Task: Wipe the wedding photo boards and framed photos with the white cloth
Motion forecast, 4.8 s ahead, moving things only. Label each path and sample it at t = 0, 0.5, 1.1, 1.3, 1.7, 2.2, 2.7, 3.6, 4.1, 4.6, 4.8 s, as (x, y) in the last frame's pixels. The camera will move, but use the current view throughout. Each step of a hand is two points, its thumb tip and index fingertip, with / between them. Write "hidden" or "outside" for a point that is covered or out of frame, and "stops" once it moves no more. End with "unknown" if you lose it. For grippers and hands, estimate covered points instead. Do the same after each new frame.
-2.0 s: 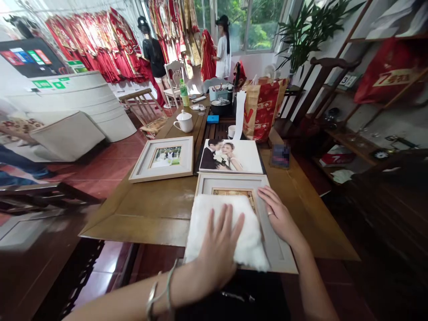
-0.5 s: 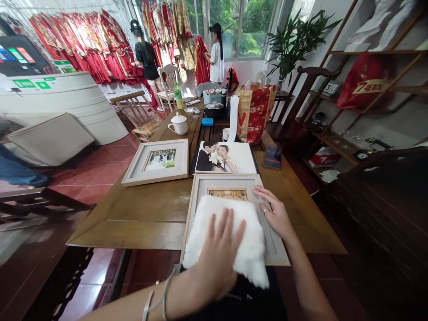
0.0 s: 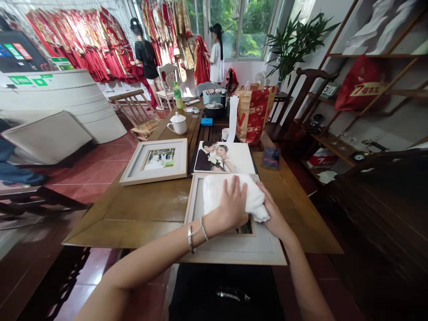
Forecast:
white cloth: (233, 196) (225, 204) (230, 205) (237, 260) (228, 226) (210, 235) (197, 201) (192, 209) (191, 216) (183, 227) (177, 273)
left hand: (243, 216)/(246, 186) (227, 225)/(240, 198) (237, 228)/(250, 203) (255, 298)/(265, 251) (248, 252)/(246, 213) (218, 254)/(224, 218) (200, 222)/(213, 193) (187, 235)/(210, 202) (186, 243)/(206, 205) (174, 256)/(205, 216) outside/(204, 255)
right hand: (254, 205)/(255, 184) (257, 202)/(250, 186) (258, 202)/(253, 184) (258, 201)/(252, 185) (256, 202)/(247, 189) stops

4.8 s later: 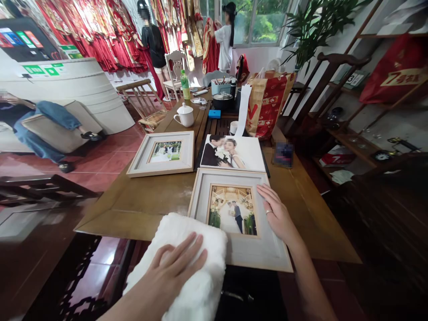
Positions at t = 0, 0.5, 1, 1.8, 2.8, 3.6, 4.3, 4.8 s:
white cloth: (181, 267) (203, 180) (195, 257) (197, 269) (208, 214) (235, 253) (241, 249) (223, 195)
left hand: (155, 314)/(208, 252) (208, 197)/(216, 172) (179, 296)/(219, 239) (202, 298)/(226, 252) (212, 237)/(221, 203) (240, 282)/(260, 241) (251, 280)/(264, 239) (231, 216)/(240, 188)

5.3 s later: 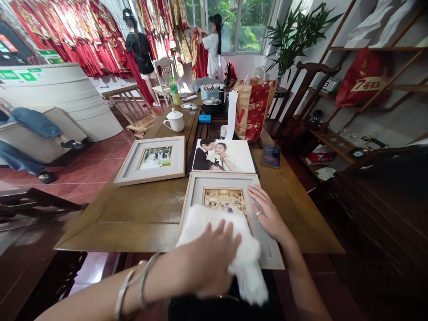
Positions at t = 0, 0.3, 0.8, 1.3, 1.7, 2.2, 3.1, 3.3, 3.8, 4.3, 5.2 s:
white cloth: (221, 246) (210, 219) (203, 223) (198, 192) (184, 221) (184, 219) (191, 221) (198, 187) (191, 256) (203, 183) (210, 202)
left hand: (221, 273)/(239, 233) (222, 242)/(228, 207) (211, 246)/(224, 214) (201, 211)/(213, 183) (187, 250)/(203, 212) (194, 243)/(202, 215) (189, 247)/(205, 210) (200, 205)/(213, 177) (181, 297)/(220, 238) (213, 201)/(222, 175) (225, 224)/(231, 189)

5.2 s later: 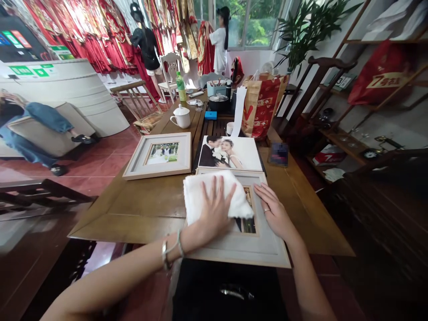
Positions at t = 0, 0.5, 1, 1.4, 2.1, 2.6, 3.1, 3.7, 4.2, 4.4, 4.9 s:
white cloth: (215, 198) (219, 255) (233, 189) (237, 174) (244, 257) (218, 209) (207, 191) (201, 198) (201, 209) (200, 180) (189, 248)
left hand: (230, 220)/(236, 186) (236, 294)/(248, 238) (243, 209)/(250, 178) (243, 190)/(260, 177) (264, 294)/(269, 248) (226, 230)/(243, 205) (212, 206)/(228, 182) (201, 220)/(223, 193) (200, 230)/(221, 197) (207, 197)/(216, 171) (181, 282)/(218, 236)

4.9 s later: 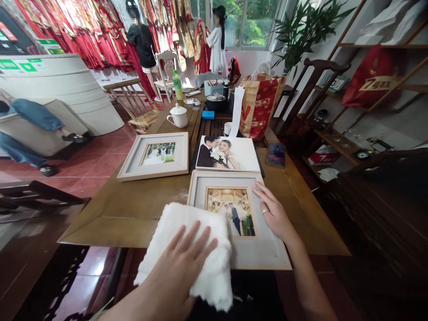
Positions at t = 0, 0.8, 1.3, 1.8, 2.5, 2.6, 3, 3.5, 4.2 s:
white cloth: (187, 251) (191, 212) (195, 217) (200, 206) (211, 191) (214, 190) (200, 275) (227, 243) (227, 195)
left hand: (179, 287)/(217, 238) (193, 240)/(214, 205) (198, 242)/(215, 204) (204, 230)/(221, 202) (223, 209)/(229, 181) (225, 212)/(230, 184) (218, 320)/(228, 255) (238, 262)/(251, 232) (234, 215)/(247, 194)

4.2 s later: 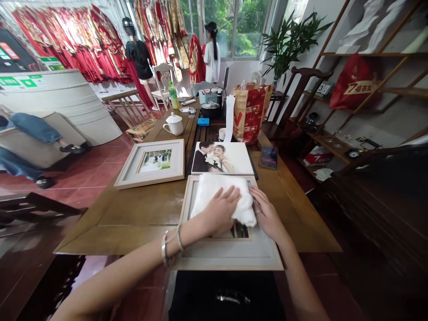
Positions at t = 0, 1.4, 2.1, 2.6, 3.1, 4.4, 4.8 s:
white cloth: (223, 199) (215, 198) (233, 260) (215, 197) (196, 209) (199, 205) (192, 271)
left hand: (230, 218)/(242, 197) (226, 216)/(231, 190) (250, 295)/(257, 250) (226, 215)/(233, 192) (202, 231)/(216, 203) (209, 225)/(220, 195) (184, 307)/(222, 250)

